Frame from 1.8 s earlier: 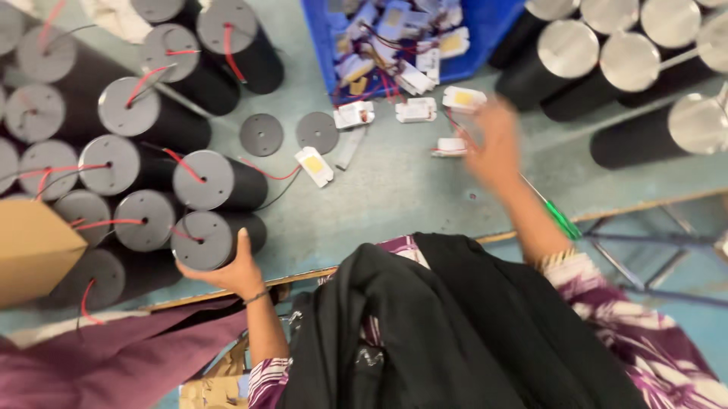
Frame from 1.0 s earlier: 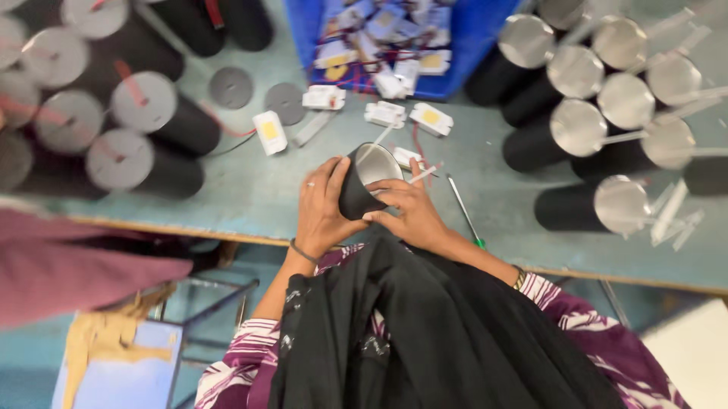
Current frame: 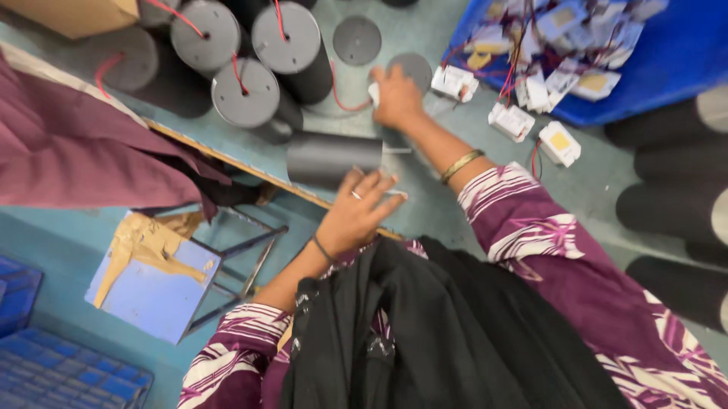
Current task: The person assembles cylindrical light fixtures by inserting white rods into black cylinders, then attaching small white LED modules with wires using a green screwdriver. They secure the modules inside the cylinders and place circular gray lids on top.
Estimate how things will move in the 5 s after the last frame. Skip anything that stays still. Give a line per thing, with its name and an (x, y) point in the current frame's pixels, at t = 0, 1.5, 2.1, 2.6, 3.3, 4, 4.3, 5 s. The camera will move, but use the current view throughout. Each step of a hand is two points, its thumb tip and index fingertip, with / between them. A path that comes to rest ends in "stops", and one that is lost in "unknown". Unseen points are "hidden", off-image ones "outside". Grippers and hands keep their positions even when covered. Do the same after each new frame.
open black cylinder with white leads: (334, 160) (331, 130) (333, 142) (333, 143) (356, 138) (362, 133) stops
white LED module with red and black wires: (375, 94) (446, 177) (408, 167) (406, 166) (406, 172) stops
green-handled screwdriver: (557, 266) (557, 266) (557, 266) (557, 266) (557, 266) (557, 266) (557, 266) (557, 295)
left hand: (374, 212)/(397, 193) (405, 156)/(404, 153) (398, 185)/(399, 178) (393, 183)/(391, 177) (403, 196)/(400, 193) stops
right hand: (373, 111)/(364, 64) (442, 195)/(450, 163) (410, 190)/(406, 170) (404, 185)/(408, 179) (428, 191)/(423, 178) (530, 245)/(532, 235) (542, 274)/(566, 262) (562, 283)/(567, 265)

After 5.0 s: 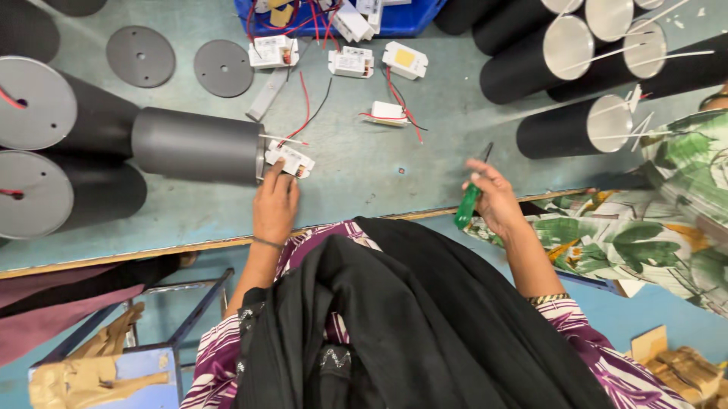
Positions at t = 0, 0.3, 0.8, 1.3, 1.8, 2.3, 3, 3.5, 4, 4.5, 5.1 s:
white LED module with red and black wires: (290, 160) (291, 157) (295, 151) (298, 149) (299, 146) (299, 147) (299, 148) (298, 147) (281, 140) (297, 154) (300, 166)
green-handled screwdriver: (473, 191) (503, 172) (399, 133) (428, 128) (362, 124) (354, 125) (354, 144) (356, 141) (401, 144) (390, 127) (374, 122)
left hand: (296, 180)/(292, 176) (298, 177)/(293, 170) (305, 173)/(299, 167) (306, 166)/(301, 157) (308, 166)/(302, 156) (308, 166)/(303, 155) (309, 169)/(304, 162) (310, 169)/(304, 164) (304, 149)/(303, 137) (311, 188)/(308, 187) (313, 189)/(308, 191)
right hand: (477, 175)/(474, 158) (492, 165)/(493, 152) (395, 134)/(390, 139) (389, 143)/(386, 142) (331, 146)/(335, 140) (326, 146)/(330, 142) (325, 156)/(324, 155) (326, 155)/(325, 152) (352, 159)/(359, 155) (335, 129)/(343, 126) (326, 142)/(333, 137)

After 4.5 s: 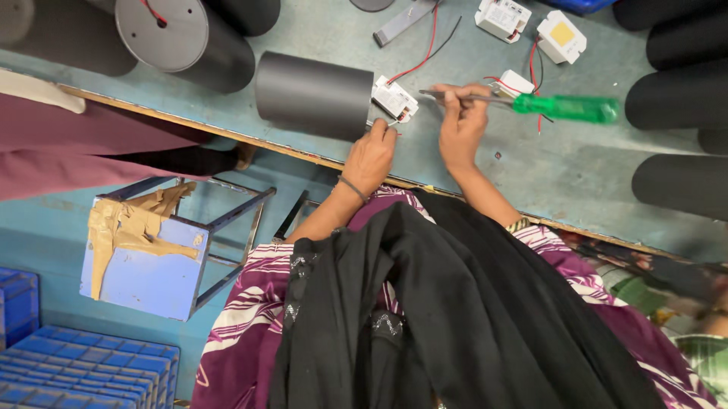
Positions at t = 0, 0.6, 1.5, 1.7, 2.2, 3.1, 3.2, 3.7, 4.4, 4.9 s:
white LED module with red and black wires: (394, 100) (391, 113) (384, 123) (385, 124) (384, 123) (380, 131) (381, 132) (385, 129) stops
green-handled screwdriver: (521, 103) (502, 94) (489, 75) (504, 101) (496, 109) (488, 113) (498, 109) (476, 152) (472, 159) (466, 151)
left hand: (392, 140)/(389, 137) (393, 142)/(388, 142) (389, 150)/(388, 140) (388, 149)/(386, 141) (379, 152)/(380, 147) (378, 160)/(377, 153) (380, 159)/(379, 152) (385, 155)/(383, 149) (389, 158)/(386, 152) (388, 163)/(388, 156)
right hand: (448, 88)/(458, 87) (431, 98)/(441, 95) (427, 101)/(437, 96) (431, 104)/(443, 104) (425, 108)/(437, 110) (421, 121)/(432, 122) (425, 122)/(437, 121) (418, 152)/(420, 150) (417, 152)/(420, 154) (410, 150)/(414, 152)

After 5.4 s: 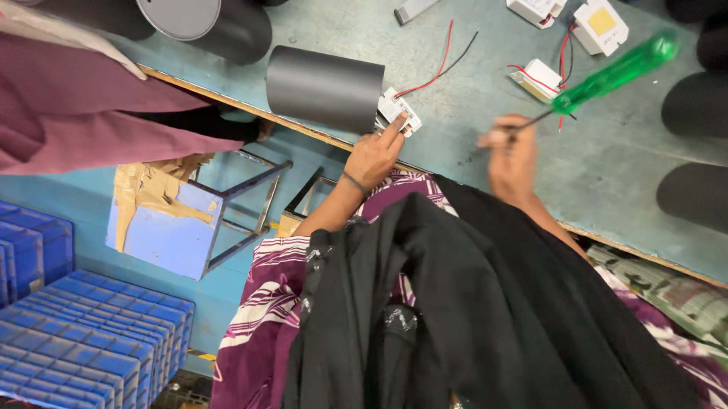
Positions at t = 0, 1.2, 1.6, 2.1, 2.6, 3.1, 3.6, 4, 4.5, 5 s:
open black cylinder with white leads: (325, 90) (325, 90) (330, 89) (314, 60) (305, 48) stops
white LED module with red and black wires: (399, 112) (411, 92) (359, 11) outside outside (385, 5) (382, 19) (383, 32) (375, 40) (379, 43)
green-handled screwdriver: (569, 101) (618, 130) stops
yellow adhesive backing paper: hidden hidden hidden outside outside outside (377, 21) hidden hidden hidden
left hand: (396, 144)/(398, 136) (424, 107)/(423, 67) (371, 40)/outside outside outside outside outside (384, 31)/outside (375, 42)/outside (375, 49)/(377, 5)
right hand: (497, 132)/(499, 125) (503, 109)/(503, 95) (407, 71)/(410, 26) (385, 54)/(378, 7) (388, 113)/(402, 71) (383, 90)/(393, 77) (381, 51)/(386, 37) (394, 59)/(402, 42) (390, 69)/(401, 53) (397, 73)/(403, 75)

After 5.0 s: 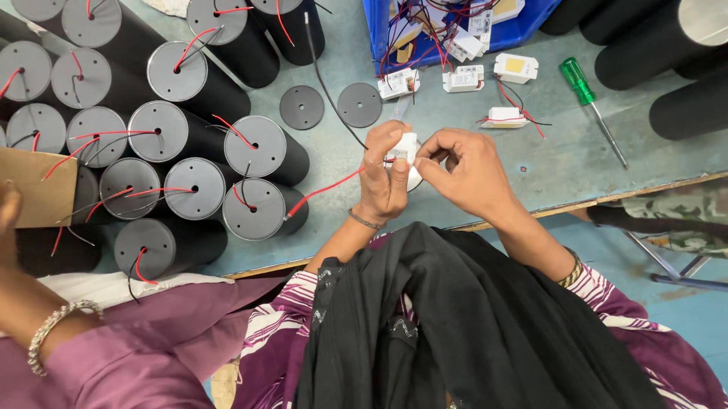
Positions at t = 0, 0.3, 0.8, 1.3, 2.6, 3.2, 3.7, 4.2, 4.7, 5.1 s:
white LED module with red and black wires: (402, 152) (384, 147) (380, 139) (405, 160) (439, 163) (443, 165) (442, 166) (450, 170) (473, 188) (471, 183)
yellow adhesive backing paper: hidden (405, 152) (423, 157) (527, 172) stops
left hand: (403, 157)/(393, 132) (374, 140)/(365, 112) (360, 127)/(351, 99) (394, 127)/(394, 105) (429, 147)/(440, 139) (439, 152)/(450, 141) (437, 153)/(450, 140) (456, 178)/(460, 116) (466, 200)/(499, 154) (462, 200)/(486, 158)
right hand: (422, 163)/(426, 162) (414, 162)/(414, 167) (436, 172)/(444, 170) (534, 232)/(533, 212) (449, 181)/(454, 177) (453, 185)/(456, 180) (460, 180)/(464, 176) (516, 206)/(522, 193) (520, 188)/(525, 166) (477, 196)/(466, 121)

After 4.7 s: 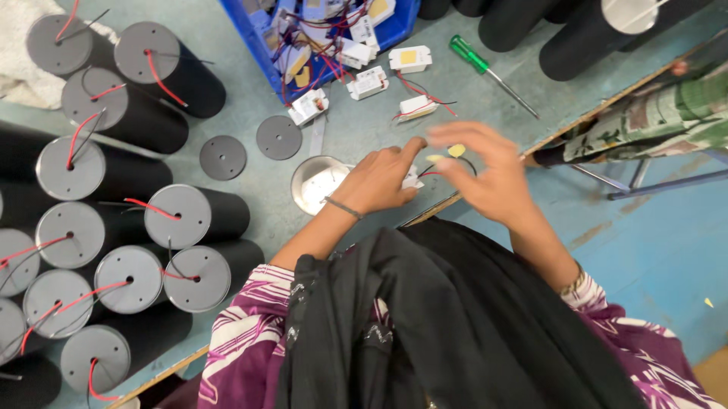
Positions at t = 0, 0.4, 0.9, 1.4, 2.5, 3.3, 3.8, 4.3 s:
open black cylinder with white leads: (318, 184) (318, 184) (318, 184) (323, 174) (341, 190) (327, 194) (335, 187) (350, 188)
white LED module with red and black wires: (411, 178) (406, 176) (403, 173) (381, 171) (384, 180) (359, 192) (354, 194) (364, 189)
left hand: (409, 191)/(422, 140) (404, 194)/(410, 149) (332, 218)/(321, 197) (332, 186)/(336, 164) (387, 220)/(356, 180) (376, 226)/(329, 182) (376, 239)/(364, 217) (378, 236)/(373, 241)
right hand: (448, 166)/(444, 146) (416, 185)/(382, 121) (424, 181)/(399, 150) (401, 180)/(385, 148) (397, 193)/(387, 163) (374, 208)/(378, 181) (377, 194)/(373, 188) (383, 203)/(383, 197)

